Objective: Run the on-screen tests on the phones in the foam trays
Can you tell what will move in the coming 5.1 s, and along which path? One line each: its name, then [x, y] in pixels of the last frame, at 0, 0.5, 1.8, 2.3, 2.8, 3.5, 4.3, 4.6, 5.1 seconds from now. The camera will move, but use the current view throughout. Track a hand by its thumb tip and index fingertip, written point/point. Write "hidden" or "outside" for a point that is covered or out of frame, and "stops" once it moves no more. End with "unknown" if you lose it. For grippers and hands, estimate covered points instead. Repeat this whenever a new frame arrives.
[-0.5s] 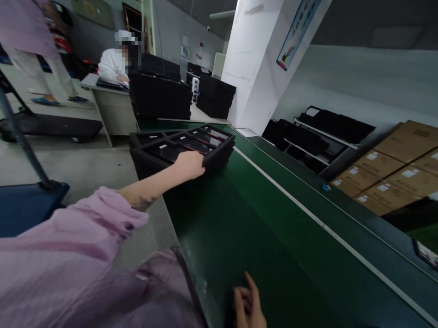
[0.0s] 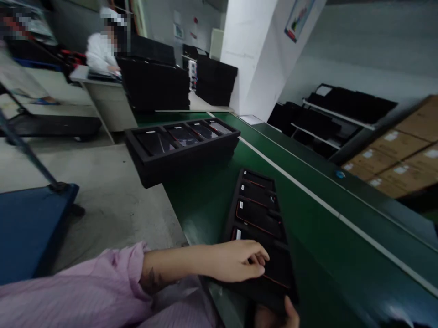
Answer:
long black foam tray with four phones: [260, 232] [287, 270] [281, 264] stops
left hand: [263, 270]/[269, 262] [258, 211]/[261, 195] [261, 225]/[258, 203] [253, 210]/[248, 194] [242, 215]/[242, 201] [246, 206]/[244, 196] [243, 209]/[241, 198] [242, 221]/[237, 199] [234, 229]/[236, 203]
right hand: [274, 284]/[264, 253] outside [309, 295]/[312, 300] outside outside [270, 269]/[271, 257] outside [278, 284]/[270, 274] [269, 272]/[265, 259]

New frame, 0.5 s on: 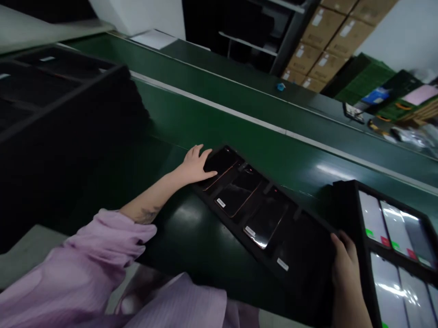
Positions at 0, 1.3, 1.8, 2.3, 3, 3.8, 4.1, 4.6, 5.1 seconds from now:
left hand: [213, 171]/[211, 150] [221, 184]/[211, 161] [206, 173]/[195, 157] [195, 188]/[191, 169] [195, 175]/[191, 162] [193, 180]/[189, 166] [196, 197]/[186, 169] [191, 209]/[186, 174] [200, 203]/[186, 170]
right hand: [331, 227]/[332, 221] [277, 218]/[279, 218] [310, 236]/[311, 241] [306, 232]/[310, 231] [241, 221]/[240, 209] [304, 230]/[304, 222] [250, 232]/[242, 226] [241, 224]/[235, 214] [240, 223]/[234, 212]

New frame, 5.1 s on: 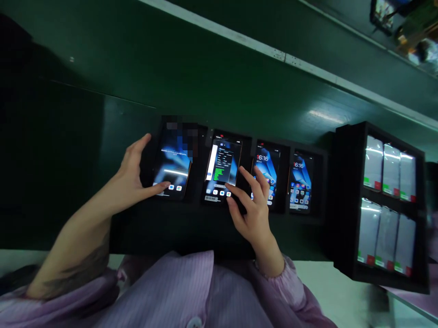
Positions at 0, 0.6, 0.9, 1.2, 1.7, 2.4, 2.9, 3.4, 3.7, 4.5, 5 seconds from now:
left hand: [173, 181]/[147, 136] [181, 164]/[141, 120] [189, 163]/[148, 122] [182, 158]/[142, 123] [173, 155]/[138, 119] [175, 155]/[147, 123] [159, 146]/[150, 123] [164, 133]/[156, 111] [174, 137]/[160, 108] [157, 149]/[159, 112] [169, 151]/[154, 114]
right hand: [231, 195]/[223, 184] [227, 185]/[224, 173] [230, 183]/[225, 175] [220, 187]/[218, 176] [221, 186]/[221, 171] [218, 186]/[222, 171] [229, 182]/[230, 170] [234, 168]/[235, 155] [232, 166]/[234, 153] [242, 173]/[231, 167] [223, 183]/[216, 184]

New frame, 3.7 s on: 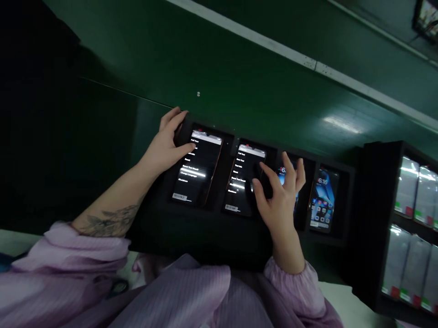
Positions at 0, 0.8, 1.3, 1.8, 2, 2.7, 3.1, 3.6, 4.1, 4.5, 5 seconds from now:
left hand: [200, 144]/[187, 113] [184, 155]/[187, 118] [193, 156]/[180, 118] [194, 164]/[182, 122] [193, 171]/[181, 123] [188, 166]/[186, 124] [179, 132]/[186, 125] [182, 134]/[192, 129] stops
right hand: [255, 178]/[258, 165] [265, 186]/[253, 179] [245, 195]/[236, 194] [253, 191]/[242, 185] [255, 190]/[243, 185] [253, 186]/[240, 178] [233, 152]/[225, 146] [213, 141]/[204, 137] [204, 170]/[194, 163] [197, 205]/[185, 195] [209, 210]/[197, 201]

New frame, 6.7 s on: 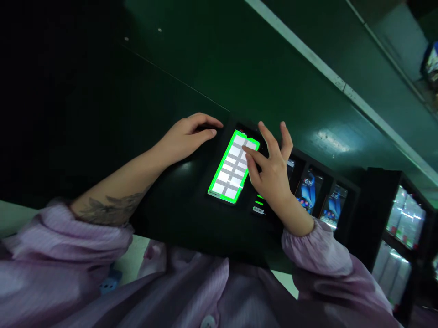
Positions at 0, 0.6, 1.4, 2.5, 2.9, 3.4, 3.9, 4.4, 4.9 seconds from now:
right hand: [249, 156]/[239, 151] [227, 208]/[218, 201] [248, 199]/[241, 194] [248, 181]/[239, 172] [252, 175]/[242, 166] [243, 155]/[233, 141] [262, 164]/[253, 156] [256, 172]/[245, 167] [274, 180]/[257, 168]

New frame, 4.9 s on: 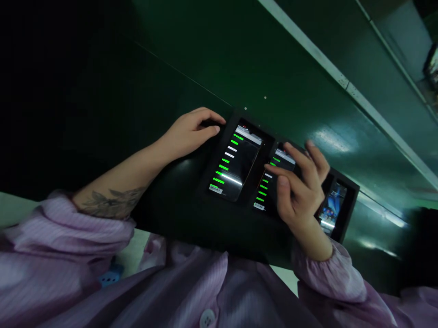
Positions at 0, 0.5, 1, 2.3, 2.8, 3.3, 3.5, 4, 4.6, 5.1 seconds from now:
long black foam tray with four phones: [290, 184] [290, 184] [290, 184] [290, 184] [290, 184] [232, 178] [230, 169] stops
left hand: [217, 128]/[225, 124] [218, 127]/[226, 124] [218, 128]/[226, 124] [224, 108]/[222, 109] [184, 144]/[182, 126] [187, 203]/[198, 193] [192, 200]/[205, 189] [218, 215]/[232, 210] [184, 177]/[195, 174] [183, 170]/[199, 155]
right hand: [277, 177]/[260, 165] [240, 186]/[231, 176] [242, 186]/[233, 174] unknown

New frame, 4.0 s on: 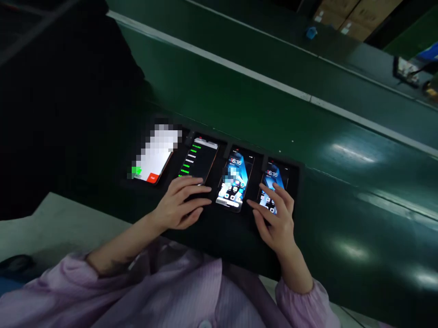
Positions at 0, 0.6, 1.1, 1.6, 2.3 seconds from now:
left hand: [194, 201]/[208, 200] [169, 172]/[181, 174] [168, 167]/[182, 160] [169, 181]/[189, 168] [218, 212]/[228, 205]
right hand: [257, 207]/[247, 202] [267, 194]/[258, 188] [267, 195]/[258, 190] [279, 216]/[268, 214] [289, 218]/[279, 212]

